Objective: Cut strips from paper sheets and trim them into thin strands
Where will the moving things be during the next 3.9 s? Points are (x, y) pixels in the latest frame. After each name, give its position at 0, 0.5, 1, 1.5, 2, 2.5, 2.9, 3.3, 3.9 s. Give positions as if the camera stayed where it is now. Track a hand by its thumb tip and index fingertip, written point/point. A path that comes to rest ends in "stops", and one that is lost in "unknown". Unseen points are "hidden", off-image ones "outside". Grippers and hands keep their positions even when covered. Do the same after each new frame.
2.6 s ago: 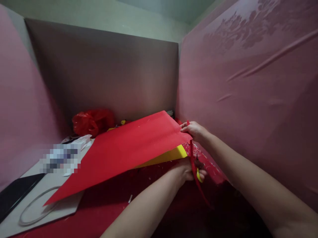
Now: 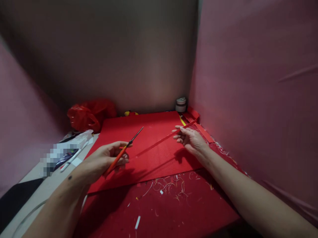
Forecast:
orange and yellow scissors: (124, 149) (124, 146) (127, 151) (126, 160) (125, 162) (130, 162) (131, 162) (132, 163) (139, 164)
thin red paper strip: (158, 143) (160, 145) (170, 164) (152, 167) (142, 164) (142, 166) (144, 165) (144, 165) (150, 158)
red paper bird figure with yellow beak: (134, 114) (134, 114) (134, 114) (134, 114) (134, 114) (133, 113) (132, 112) (133, 113) (131, 106)
left hand: (131, 158)/(131, 146) (131, 154)/(134, 145) (134, 155)/(139, 147) (131, 169)/(133, 158) (128, 169)/(131, 162) (130, 170)/(135, 161) (130, 171)/(135, 161) (130, 171)/(135, 161) (132, 176)/(138, 160)
right hand: (181, 128)/(177, 127) (181, 137)/(176, 139) outside (127, 181)/(126, 187) (133, 111)/(134, 108) (127, 114)/(133, 114) (130, 116)/(130, 114) (130, 116)/(131, 115) (131, 106)/(130, 103)

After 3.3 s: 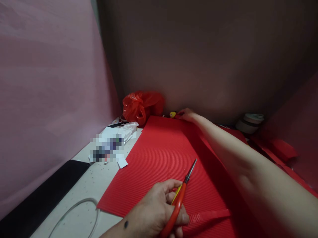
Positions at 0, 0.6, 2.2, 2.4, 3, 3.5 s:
orange and yellow scissors: (182, 192) (191, 198) hidden hidden hidden hidden
thin red paper strip: (210, 214) (215, 202) outside stops
red paper bird figure with yellow beak: (180, 114) (185, 107) outside outside outside outside
right hand: (176, 118)/(176, 116) (185, 108)/(184, 103) outside outside outside outside

